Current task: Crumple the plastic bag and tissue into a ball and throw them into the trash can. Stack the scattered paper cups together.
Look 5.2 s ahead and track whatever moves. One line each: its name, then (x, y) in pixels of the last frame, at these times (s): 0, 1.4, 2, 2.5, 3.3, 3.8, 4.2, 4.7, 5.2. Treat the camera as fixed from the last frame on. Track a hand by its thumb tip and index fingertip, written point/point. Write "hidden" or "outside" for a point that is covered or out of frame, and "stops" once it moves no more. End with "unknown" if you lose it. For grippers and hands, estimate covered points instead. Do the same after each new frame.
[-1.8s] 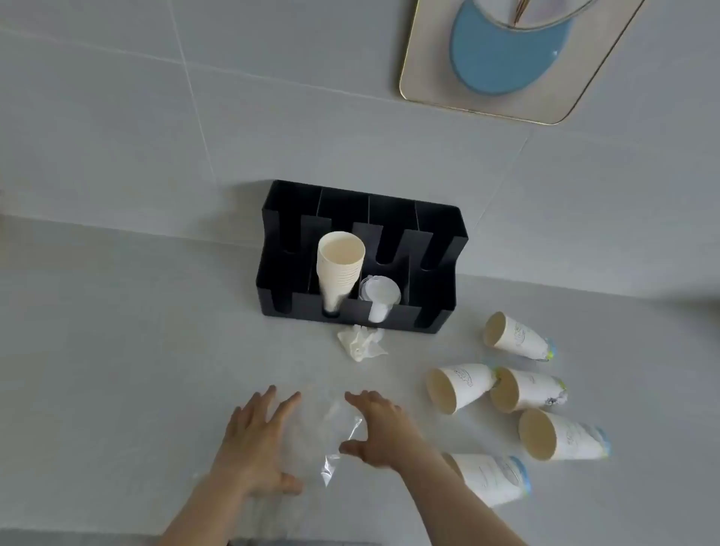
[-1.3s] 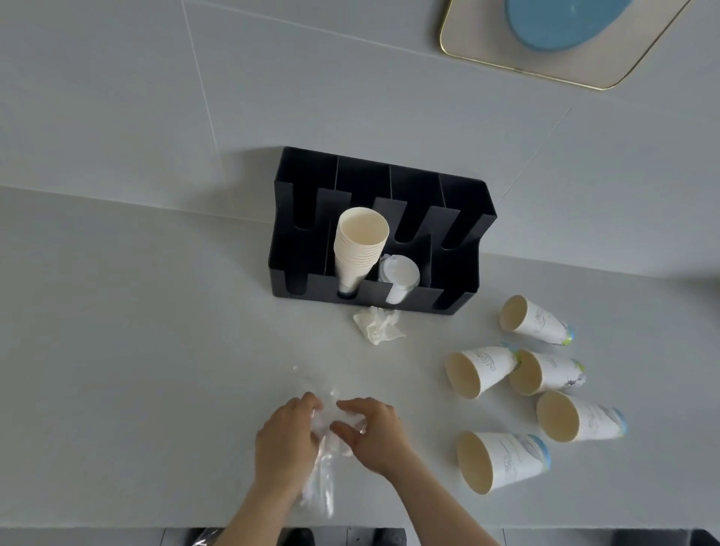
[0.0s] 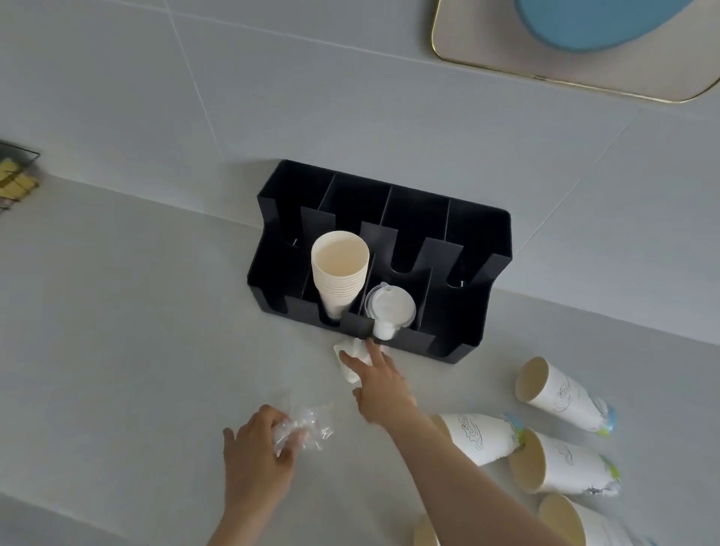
clear plastic bag: (302, 428) (159, 458) outside outside (187, 534) (187, 534) (187, 534) (187, 534) hidden
crumpled white tissue: (353, 357) (180, 453) outside outside outside outside hidden hidden hidden
left hand: (299, 433)/(286, 432) (164, 450)/(144, 461) outside outside outside outside outside outside (296, 434)/(293, 369)
right hand: (358, 390)/(342, 351) (158, 461)/(178, 441) outside outside outside/(210, 538) outside/(189, 545) outside outside/(11, 502) (368, 461)/(389, 414)

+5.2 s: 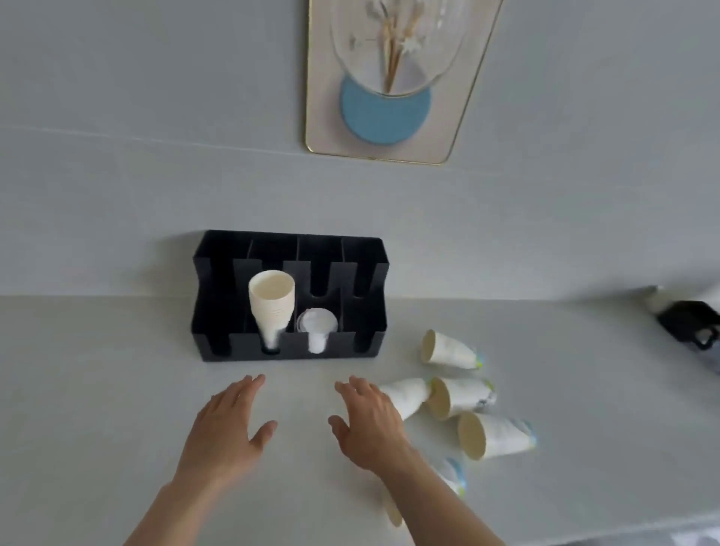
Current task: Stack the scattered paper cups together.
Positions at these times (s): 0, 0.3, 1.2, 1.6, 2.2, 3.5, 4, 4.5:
printed paper cup: (433, 486) (433, 486) (409, 441) (415, 452) (426, 455) (433, 446) (398, 446) (399, 444)
printed paper cup: (495, 436) (495, 436) (485, 412) (457, 409) (429, 442) hidden hidden hidden
printed paper cup: (461, 396) (461, 396) (461, 396) (461, 396) (462, 398) (429, 438) (389, 438) (389, 437)
left hand: (272, 415)/(258, 371) (421, 451)/(392, 400) (446, 453)/(423, 380) (474, 459)/(431, 386) (473, 464)/(445, 399) (470, 461)/(433, 386) (435, 456)/(405, 396) (431, 453)/(400, 394)
right hand: (331, 415)/(338, 381) (460, 442)/(461, 410) (495, 429)/(516, 377) (486, 424)/(494, 362) (468, 409)/(468, 374) (462, 447)/(464, 391) (431, 397)/(425, 357) (422, 419)/(417, 380)

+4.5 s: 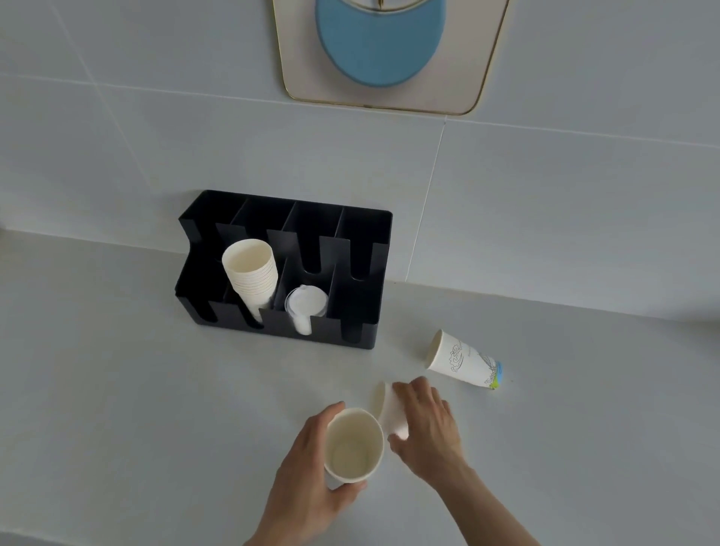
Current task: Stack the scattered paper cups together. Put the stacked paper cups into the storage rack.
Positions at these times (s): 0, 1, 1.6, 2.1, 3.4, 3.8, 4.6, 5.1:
printed paper cup: (349, 460) (356, 441) (357, 441) (357, 443) (359, 444) (362, 446) (362, 421) (304, 308)
printed paper cup: (394, 410) (362, 424) (362, 424) (363, 424) hidden hidden hidden hidden
printed paper cup: (464, 360) (464, 360) (451, 355) (431, 359) (362, 426) (362, 427) (361, 401) (305, 278)
left hand: (370, 488)/(346, 408) (372, 476)/(350, 389) (377, 479)/(351, 394) (379, 474)/(351, 392) (369, 478)/(329, 396) (317, 416)/(316, 430) (330, 389)/(342, 401) (275, 263)/(285, 280)
right hand: (390, 436)/(396, 389) (353, 459)/(378, 387) (435, 378)/(451, 323) (418, 382)/(445, 336) (361, 451)/(390, 378) (398, 427)/(402, 447) (394, 406)/(396, 421) (337, 273)/(330, 282)

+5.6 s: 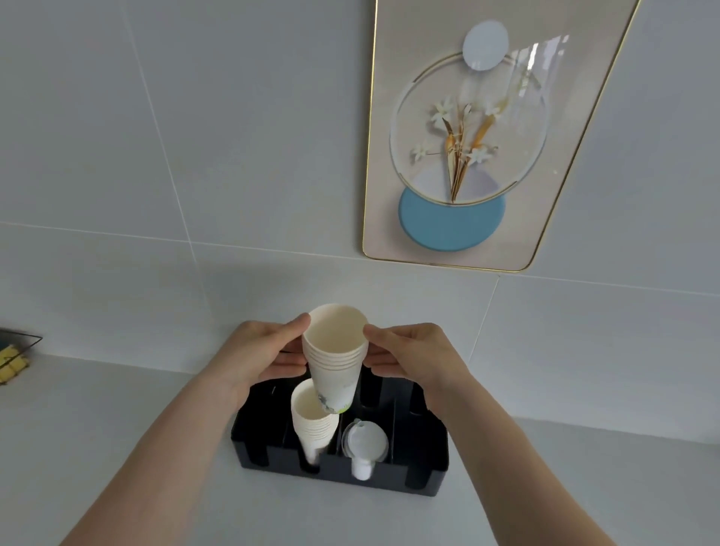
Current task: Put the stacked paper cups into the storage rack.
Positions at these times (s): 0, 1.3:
printed paper cup: (335, 377) (308, 412)
printed paper cup: (335, 335) (315, 386)
left hand: (311, 317)/(313, 337) (293, 381)/(297, 383)
right hand: (365, 327)/(362, 340) (334, 388)/(332, 393)

